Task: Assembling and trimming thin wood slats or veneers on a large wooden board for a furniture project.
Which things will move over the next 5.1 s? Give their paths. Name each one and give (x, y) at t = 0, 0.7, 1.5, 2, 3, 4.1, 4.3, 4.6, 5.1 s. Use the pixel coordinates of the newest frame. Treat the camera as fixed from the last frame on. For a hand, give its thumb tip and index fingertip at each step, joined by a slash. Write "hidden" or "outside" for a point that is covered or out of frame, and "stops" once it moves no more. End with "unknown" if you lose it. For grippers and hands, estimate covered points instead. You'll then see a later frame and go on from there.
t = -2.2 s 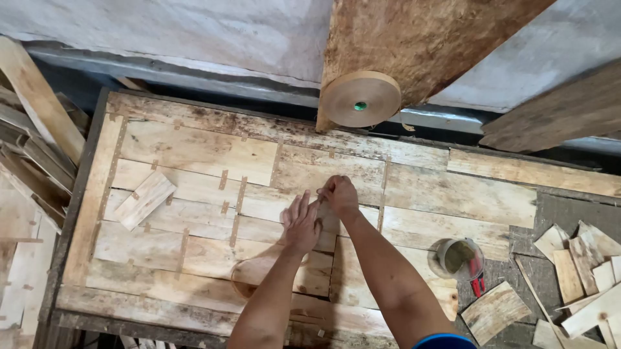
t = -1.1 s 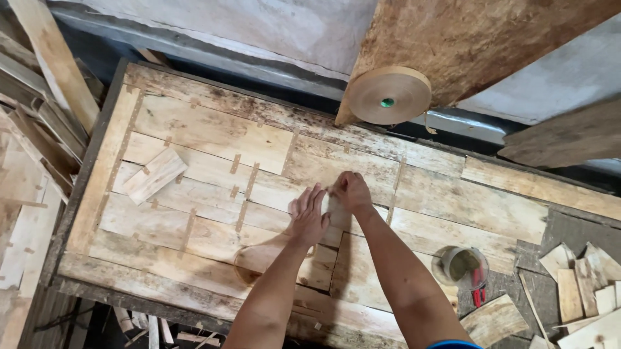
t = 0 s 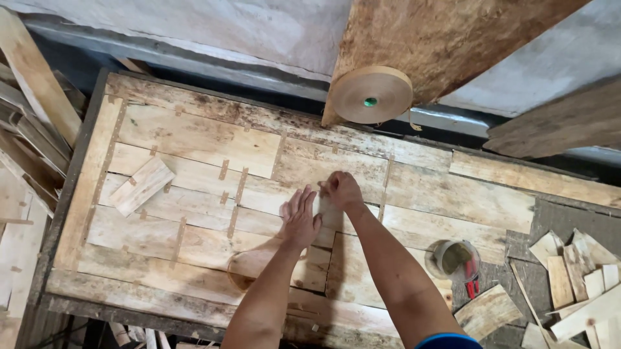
left hand: (319, 216)/(313, 192) (318, 217)/(312, 192) (318, 217)/(312, 191) (319, 216)/(312, 192) (350, 292)/(340, 259) (366, 308)/(363, 279) (366, 309)/(363, 278) (366, 309)/(362, 277) (335, 282)/(330, 267)
right hand: (321, 184)/(332, 186) (319, 200)/(330, 181) (318, 188)/(331, 186) (322, 194)/(330, 183) (390, 273)/(403, 263) (417, 284)/(431, 271) (418, 283)/(431, 270) (417, 282)/(430, 269) (389, 283)/(395, 279)

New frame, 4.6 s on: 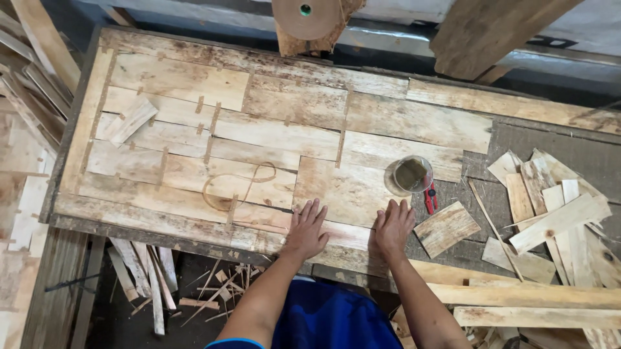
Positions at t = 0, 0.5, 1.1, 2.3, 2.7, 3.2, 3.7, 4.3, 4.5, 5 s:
red utility knife: (431, 198) (431, 198) (431, 198) (431, 198) (431, 198) (431, 198) (430, 197) (457, 186) (456, 176) (326, 161)
left hand: (328, 234)/(324, 206) (299, 211)/(296, 199) (247, 192)/(249, 189) (258, 173)/(258, 153) (254, 167)/(257, 155) (324, 196)/(327, 184) (360, 211)/(362, 198) (332, 192)/(334, 182) (309, 177)/(312, 167) (267, 158)/(254, 132)
right hand: (379, 212)/(392, 201) (351, 212)/(358, 209) (294, 200)/(298, 190) (297, 174)/(296, 158) (299, 177)/(299, 164) (335, 200)/(339, 199) (422, 203)/(434, 193) (443, 199)/(458, 193) (441, 187)/(457, 183) (328, 178)/(336, 166)

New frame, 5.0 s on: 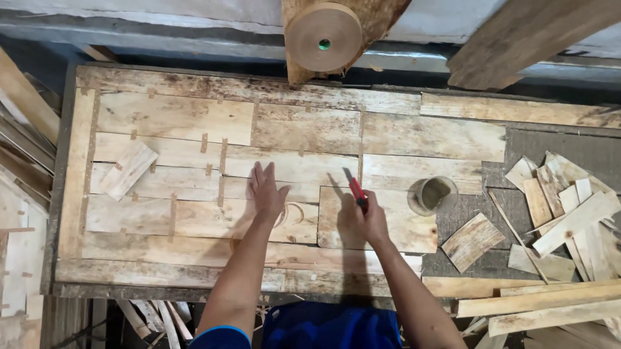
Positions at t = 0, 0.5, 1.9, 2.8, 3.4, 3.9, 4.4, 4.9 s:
red utility knife: (356, 190) (344, 187) (300, 185) (302, 185) (306, 185) (309, 185) (312, 185) (303, 186)
right hand: (358, 205)/(364, 192) (344, 197)/(349, 185) (308, 186)/(305, 181) (311, 184)/(308, 182) (314, 186)/(312, 183) (316, 185)/(315, 182) (321, 186)/(320, 183) (313, 189)/(310, 184)

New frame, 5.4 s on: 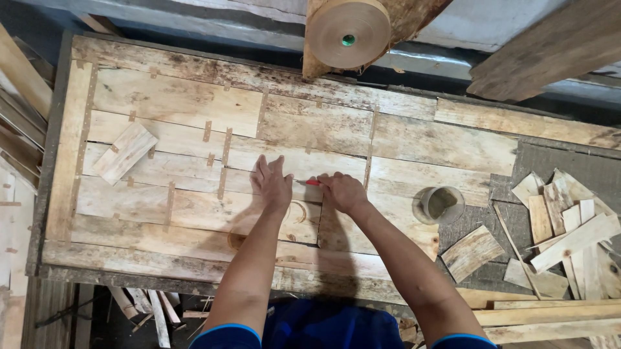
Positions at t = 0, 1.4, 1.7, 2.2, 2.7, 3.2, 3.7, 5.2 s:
red utility knife: (312, 182) (316, 182) (318, 183) (319, 183) (321, 183) (323, 183) (325, 184) (341, 190)
right hand: (322, 186)/(319, 180) (325, 184)/(324, 182) (326, 185)/(324, 182) (326, 184)/(326, 183) (329, 185)/(329, 187) (331, 184)/(327, 183) (333, 185)/(328, 184) (352, 191)/(349, 188)

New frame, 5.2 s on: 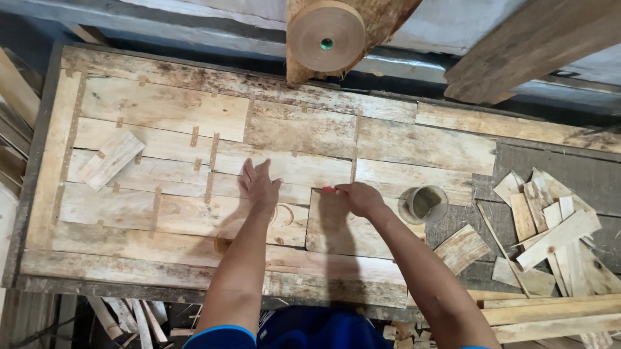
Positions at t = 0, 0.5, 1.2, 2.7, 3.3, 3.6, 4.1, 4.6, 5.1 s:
red utility knife: (329, 190) (324, 204) (312, 205) (309, 201) (311, 191) (301, 184) (299, 183) (297, 184) (321, 185)
right hand: (339, 191)/(337, 189) (325, 216)/(328, 211) (311, 221)/(321, 198) (306, 219)/(318, 195) (319, 197)/(316, 183) (314, 193)/(303, 180) (314, 193)/(300, 179) (315, 191)/(298, 178) (337, 193)/(323, 179)

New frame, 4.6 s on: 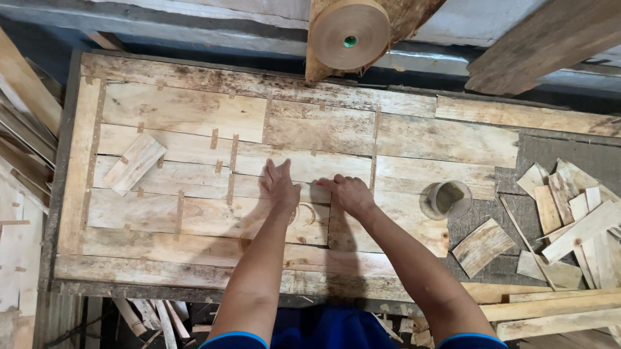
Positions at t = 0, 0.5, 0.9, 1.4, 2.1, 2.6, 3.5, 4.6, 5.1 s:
red utility knife: (319, 183) (343, 184) (352, 187) (351, 191) (348, 191) (348, 186) (350, 177) (342, 171) (356, 184)
right hand: (337, 190)/(320, 178) (359, 192)/(345, 178) (362, 191)/(352, 181) (357, 198)/(351, 184) (355, 199)/(350, 186) (356, 194)/(350, 181) (356, 187)/(354, 175) (350, 176)/(349, 177) (348, 211)/(352, 211)

